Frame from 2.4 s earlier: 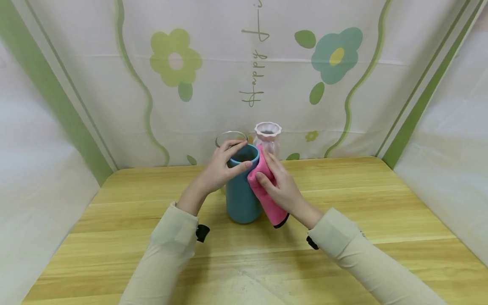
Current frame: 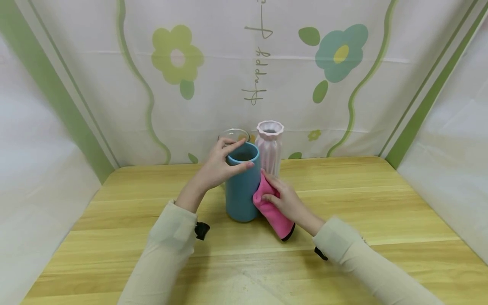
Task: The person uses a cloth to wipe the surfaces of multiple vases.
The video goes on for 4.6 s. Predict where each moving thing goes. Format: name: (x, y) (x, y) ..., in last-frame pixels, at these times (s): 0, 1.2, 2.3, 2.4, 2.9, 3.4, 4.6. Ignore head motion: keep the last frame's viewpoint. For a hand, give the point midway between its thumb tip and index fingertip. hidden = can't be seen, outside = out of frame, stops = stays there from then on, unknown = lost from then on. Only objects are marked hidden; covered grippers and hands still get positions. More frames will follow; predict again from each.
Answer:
pink cloth: (272, 209) (272, 190) (274, 202) (274, 198) (272, 190) (272, 205) (273, 184)
right hand: (261, 184) (264, 164) (264, 181) (264, 178) (265, 168) (263, 183) (265, 159)

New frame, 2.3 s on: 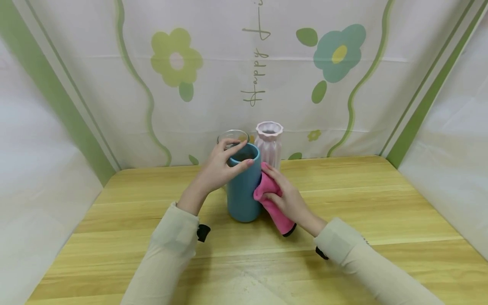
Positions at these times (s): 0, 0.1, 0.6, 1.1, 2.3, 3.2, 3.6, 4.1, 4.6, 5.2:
pink cloth: (273, 202) (274, 198) (271, 190) (271, 205) (272, 184) (277, 213) (275, 204) (274, 197) (277, 214) (273, 194)
right hand: (263, 182) (263, 178) (264, 169) (262, 184) (264, 160) (264, 189) (265, 179) (265, 173) (265, 190) (265, 169)

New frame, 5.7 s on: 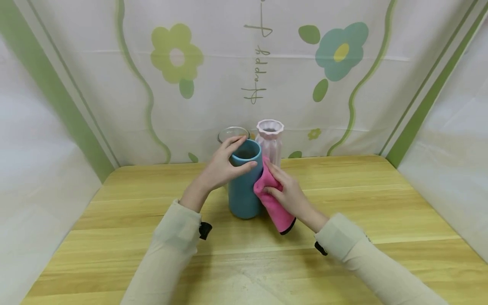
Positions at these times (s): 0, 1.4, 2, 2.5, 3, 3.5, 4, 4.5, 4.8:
pink cloth: (273, 200) (274, 206) (274, 199) (272, 192) (276, 212) (274, 187) (276, 204) (278, 209) (274, 191)
right hand: (264, 176) (264, 182) (265, 173) (264, 169) (264, 188) (266, 162) (266, 178) (266, 182) (266, 165)

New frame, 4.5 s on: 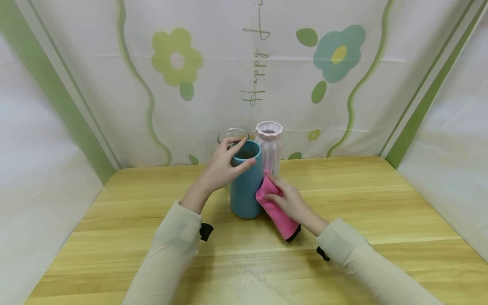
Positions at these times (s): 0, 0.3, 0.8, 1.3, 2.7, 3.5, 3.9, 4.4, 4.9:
pink cloth: (277, 209) (273, 192) (276, 207) (277, 209) (275, 209) (275, 208) (276, 202) (274, 185) (278, 211)
right hand: (265, 183) (265, 166) (265, 181) (265, 182) (266, 181) (266, 181) (267, 175) (268, 161) (268, 185)

